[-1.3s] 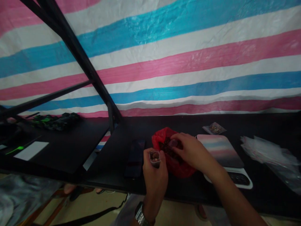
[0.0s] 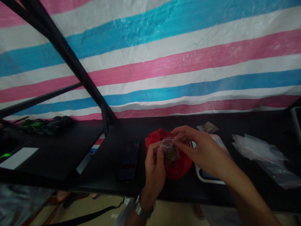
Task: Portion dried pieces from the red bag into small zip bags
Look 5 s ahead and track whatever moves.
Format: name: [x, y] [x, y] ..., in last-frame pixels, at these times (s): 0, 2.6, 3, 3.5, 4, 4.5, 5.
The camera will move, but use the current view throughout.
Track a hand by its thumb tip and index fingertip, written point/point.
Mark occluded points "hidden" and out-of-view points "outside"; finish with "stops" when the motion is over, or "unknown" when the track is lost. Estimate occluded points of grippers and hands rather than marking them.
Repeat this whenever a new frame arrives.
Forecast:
small clear zip bag: [170, 152] [209, 146] [186, 161] [176, 164] [175, 162] [175, 162] [178, 161]
right hand: [175, 139]/[170, 134] [216, 133]/[217, 138] [179, 141]/[179, 143] [167, 146]/[165, 147] [166, 146]/[162, 147] [169, 145]/[164, 145] [172, 144]/[166, 142]

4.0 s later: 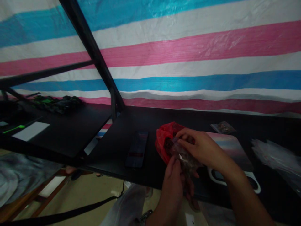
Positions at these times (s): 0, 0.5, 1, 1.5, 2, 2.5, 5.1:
small clear zip bag: [186, 158] [187, 157] [190, 157] [191, 159] [191, 157] [197, 138] [227, 150]
left hand: [180, 154]/[179, 154] [184, 154]/[186, 156] [190, 156]/[190, 159] [191, 156]/[192, 159] [192, 154]/[189, 158] [182, 150]/[181, 149] unknown
right hand: [178, 140]/[174, 140] [181, 139]/[176, 138] [185, 139]/[178, 136] [185, 140]/[177, 136] [188, 138]/[181, 134] [211, 127]/[210, 119] [235, 136]/[232, 134]

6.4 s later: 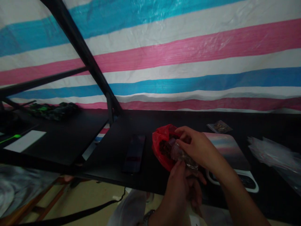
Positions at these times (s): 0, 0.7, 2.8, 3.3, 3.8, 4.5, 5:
small clear zip bag: [186, 158] [185, 157] [221, 148] [221, 148] [220, 147] [209, 135] [199, 136]
left hand: [185, 154]/[200, 178] [188, 158]/[189, 168] [213, 199]/[230, 200] [230, 210]/[235, 210] [224, 197]/[245, 203] [203, 125]/[208, 129] [193, 125]/[198, 135]
right hand: [178, 141]/[172, 134] [179, 140]/[174, 131] [238, 128]/[233, 129] [231, 128]/[227, 129] [224, 134]/[220, 131] [211, 122]/[206, 112] [201, 128]/[198, 115]

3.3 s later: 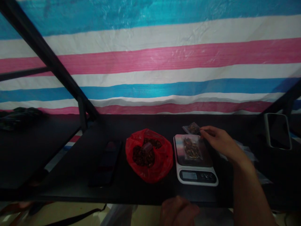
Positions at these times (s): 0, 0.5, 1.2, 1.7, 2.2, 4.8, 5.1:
small clear zip bag: [192, 149] [191, 148] [176, 139] [168, 141] [166, 137] [178, 125] [178, 125]
left hand: [189, 211]/[196, 210] [184, 199]/[199, 202] [172, 129]/[177, 133] [162, 130]/[168, 139] [158, 130]/[164, 135] [172, 141]/[177, 140] [164, 138]/[171, 135]
right hand: [200, 130]/[197, 131] [194, 136]/[192, 133] [177, 127]/[174, 117] [168, 133]/[168, 120] [166, 128]/[169, 117] unknown

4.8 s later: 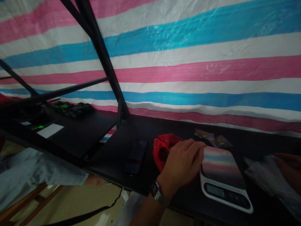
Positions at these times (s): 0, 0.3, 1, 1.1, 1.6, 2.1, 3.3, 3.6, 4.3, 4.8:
small clear scoop cup: [173, 149] [173, 149] [173, 149] [173, 149] [173, 149] hidden [176, 150] [177, 156] [176, 155] [174, 146]
small clear zip bag: hidden hidden [275, 156] [253, 153] [206, 171] [187, 157] [171, 185] [172, 179] [162, 166] [168, 154]
left hand: [201, 148]/[207, 149] [195, 144]/[201, 143] [196, 144]/[204, 143] [203, 147]/[208, 144] [220, 167]/[213, 153] [205, 166]/[196, 156] [177, 194]/[176, 187] [182, 184]/[179, 182] [174, 164]/[171, 161] [175, 151]/[172, 150]

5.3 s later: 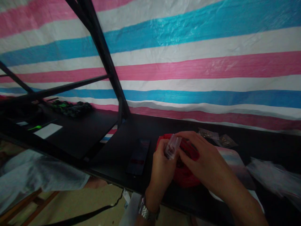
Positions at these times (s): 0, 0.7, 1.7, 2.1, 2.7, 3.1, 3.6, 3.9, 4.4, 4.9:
small clear scoop cup: [175, 143] [177, 153] [180, 148] [175, 148] [177, 148] [183, 148] [181, 147] [175, 143] [184, 148] [181, 147]
small clear zip bag: [170, 152] [157, 152] [171, 154] [171, 156] [174, 155] [176, 154] [175, 152] [173, 153] [158, 158] [160, 150]
left hand: [178, 149]/[175, 145] [172, 148]/[166, 153] [177, 152]/[176, 153] [174, 155]/[174, 149] unknown
right hand: [181, 148]/[173, 137] [175, 157]/[169, 154] [183, 146]/[180, 145] [178, 154]/[172, 146] [176, 153]/[170, 148] [181, 151]/[177, 147] [182, 151]/[175, 144] [180, 149]/[171, 132] [185, 150]/[179, 144] [179, 147]/[177, 142]

